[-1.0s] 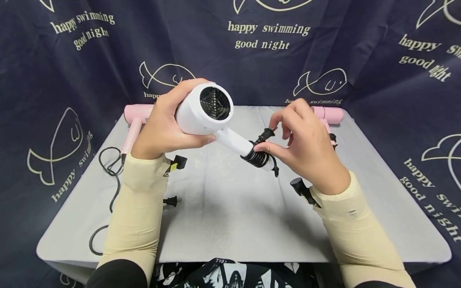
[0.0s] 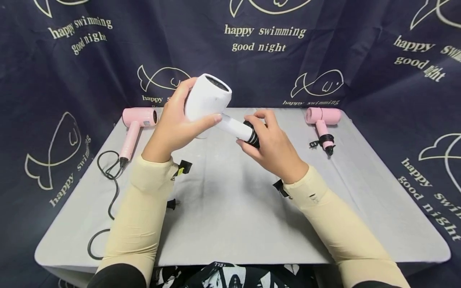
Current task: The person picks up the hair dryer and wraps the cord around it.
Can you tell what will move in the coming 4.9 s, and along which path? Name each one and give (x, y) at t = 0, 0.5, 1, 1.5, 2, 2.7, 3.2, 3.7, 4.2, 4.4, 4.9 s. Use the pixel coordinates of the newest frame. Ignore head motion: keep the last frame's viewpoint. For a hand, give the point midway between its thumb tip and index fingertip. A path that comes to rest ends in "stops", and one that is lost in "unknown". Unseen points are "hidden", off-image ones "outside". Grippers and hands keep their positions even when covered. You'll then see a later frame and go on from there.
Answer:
white hair dryer with black cord: (218, 112) (260, 102) (291, 112) stops
large pink hair dryer with black cord: (135, 127) (135, 127) (135, 127) (135, 127) (135, 127) (135, 127) (135, 127) (134, 124) (141, 118) (152, 96) (190, 42)
left hand: (214, 99) (212, 100) (215, 105) (218, 109) (220, 112) (195, 105) (154, 131) (135, 143) (142, 141) (155, 126) (206, 87)
right hand: (247, 130) (273, 124) (298, 132) (301, 134) (303, 136) (302, 139) (302, 136) (297, 143) (291, 139) (286, 135) (279, 126)

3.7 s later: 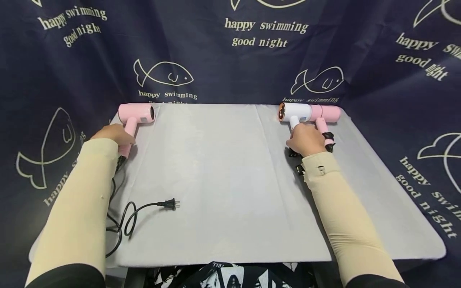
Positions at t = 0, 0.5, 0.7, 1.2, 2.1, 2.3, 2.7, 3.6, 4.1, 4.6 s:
large pink hair dryer with black cord: (133, 122) (141, 116) (153, 94) (201, 37) (216, 65) (210, 68) (199, 87) (165, 88) (163, 74) (207, 91)
left hand: (132, 140) (139, 138) (153, 123) (207, 84) (244, 113) (233, 115) (172, 76) (152, 70) (149, 60) (186, 77)
right hand: (297, 141) (292, 138) (287, 133) (281, 124) (247, 133) (254, 131) (258, 139) (283, 107) (266, 132) (252, 156)

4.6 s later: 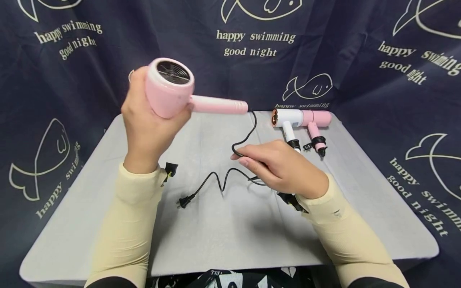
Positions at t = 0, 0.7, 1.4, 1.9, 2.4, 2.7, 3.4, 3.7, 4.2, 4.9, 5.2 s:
large pink hair dryer with black cord: (189, 100) (203, 134) (177, 102) (173, 90) (184, 99) (185, 110) (176, 119) (170, 109) (176, 99) (194, 105) (196, 113)
left hand: (178, 87) (200, 119) (169, 91) (164, 79) (172, 85) (176, 94) (171, 104) (162, 96) (165, 84) (184, 89) (189, 98)
right hand: (242, 160) (280, 113) (255, 136) (251, 146) (266, 133) (282, 117) (263, 128) (255, 140) (249, 147) (263, 136) (269, 132)

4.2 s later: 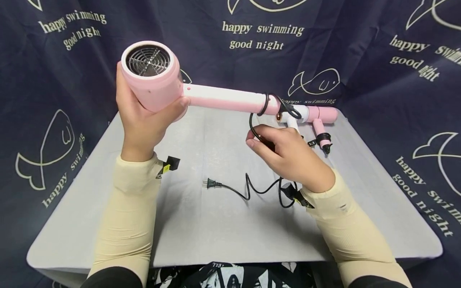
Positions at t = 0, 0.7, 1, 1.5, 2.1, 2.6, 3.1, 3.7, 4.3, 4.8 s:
large pink hair dryer with black cord: (181, 93) (199, 99) (202, 108) (194, 115) (196, 104) (197, 96) (186, 93) (195, 115) (189, 113) (186, 95)
left hand: (172, 77) (190, 83) (195, 91) (188, 97) (185, 86) (188, 78) (178, 77) (188, 98) (181, 95) (177, 79)
right hand: (255, 143) (270, 132) (275, 128) (272, 131) (258, 120) (252, 133) (259, 143) (280, 127) (257, 132) (252, 128)

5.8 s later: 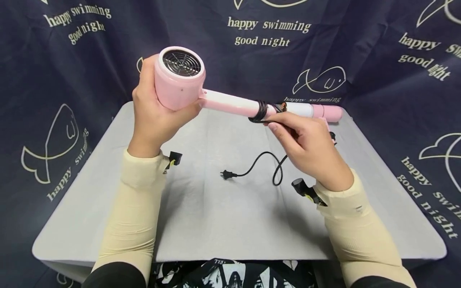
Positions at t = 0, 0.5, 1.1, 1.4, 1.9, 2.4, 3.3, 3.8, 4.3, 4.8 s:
large pink hair dryer with black cord: (200, 94) (205, 111) (199, 103) (202, 96) (190, 86) (207, 104) (189, 100) (202, 94) (206, 106) (204, 122)
left hand: (192, 79) (199, 94) (189, 82) (192, 76) (182, 70) (201, 89) (182, 83) (194, 76) (199, 91) (199, 105)
right hand: (272, 124) (279, 128) (261, 131) (252, 135) (258, 151) (292, 120) unknown

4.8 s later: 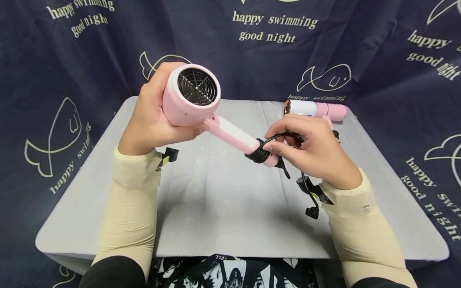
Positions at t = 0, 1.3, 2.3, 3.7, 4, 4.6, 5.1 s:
large pink hair dryer with black cord: (209, 119) (200, 86) (216, 116) (214, 94) (219, 107) (219, 126) (224, 116)
left hand: (204, 101) (191, 67) (211, 96) (207, 78) (215, 91) (219, 106) (220, 92)
right hand: (272, 145) (253, 146) (279, 125) (262, 147) (270, 139) (262, 139) (269, 132)

